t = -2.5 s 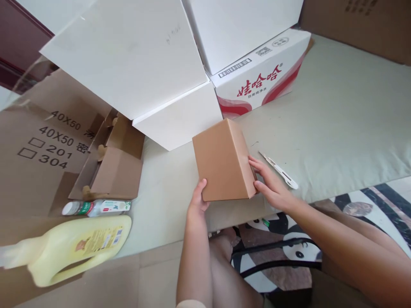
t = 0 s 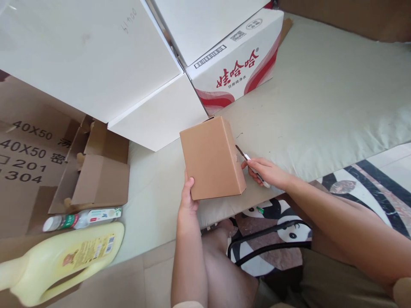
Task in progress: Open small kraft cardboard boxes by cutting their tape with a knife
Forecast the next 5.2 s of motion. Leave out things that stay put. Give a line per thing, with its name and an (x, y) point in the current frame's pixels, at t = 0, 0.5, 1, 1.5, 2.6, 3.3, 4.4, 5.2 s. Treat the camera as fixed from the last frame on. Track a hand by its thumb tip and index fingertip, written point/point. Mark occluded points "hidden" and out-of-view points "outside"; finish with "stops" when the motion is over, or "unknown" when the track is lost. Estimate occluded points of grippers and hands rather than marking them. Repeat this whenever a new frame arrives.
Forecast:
white utility knife: (252, 167) (251, 166) (250, 165) (248, 164) stops

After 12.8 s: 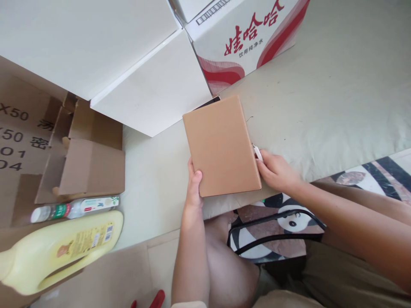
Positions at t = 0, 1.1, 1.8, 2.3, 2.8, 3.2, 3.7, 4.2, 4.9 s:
small kraft cardboard box: (222, 148) (222, 148) (200, 138) (214, 156) (207, 144) (186, 136) (222, 141) (222, 141) (219, 149)
white utility knife: (258, 153) (258, 153) (255, 152) (269, 145) (256, 154) (255, 154) (264, 135) (273, 146) (273, 146)
left hand: (198, 169)/(197, 154) (197, 169)/(198, 155) (175, 164)/(187, 157) (181, 171)/(194, 163) (183, 169)/(192, 156) (166, 165)/(180, 151) (189, 160)/(203, 156) (196, 160)/(208, 151) (193, 175)/(185, 150)
right hand: (253, 158)/(260, 165) (253, 158)/(259, 164) (253, 157)/(254, 165) (272, 140)/(260, 151) (260, 157)/(260, 169) (261, 156)/(255, 163) (268, 144)/(257, 133) (259, 162)/(242, 142) (242, 168)/(224, 155)

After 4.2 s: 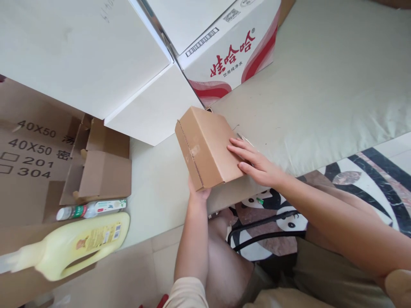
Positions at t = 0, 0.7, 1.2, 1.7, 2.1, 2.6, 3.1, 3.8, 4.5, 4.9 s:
left hand: (188, 165)/(200, 156) (183, 177)/(179, 157) (181, 172)/(182, 160) (181, 171)/(181, 161) (183, 170)/(184, 160) stops
right hand: (237, 165)/(224, 149) (225, 170)/(211, 160) (231, 160)/(220, 148) (234, 155)/(227, 141) (231, 157)/(225, 144) (232, 157)/(226, 144) (234, 157)/(227, 144) (235, 157)/(227, 145) stops

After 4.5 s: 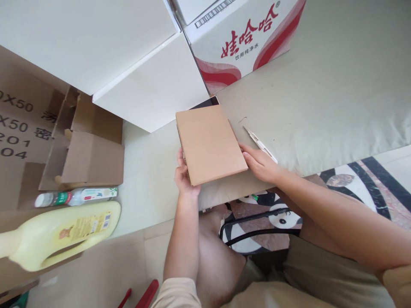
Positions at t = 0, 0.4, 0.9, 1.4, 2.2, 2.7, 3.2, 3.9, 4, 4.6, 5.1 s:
right hand: (241, 153)/(231, 142) (241, 152)/(233, 141) (241, 148)/(228, 139) (241, 146)/(230, 138) (242, 146)/(231, 138) (242, 146)/(229, 138) (241, 146)/(229, 141) (241, 147)/(228, 146) (241, 147)/(229, 147) (242, 147)/(231, 150) (242, 148)/(233, 151)

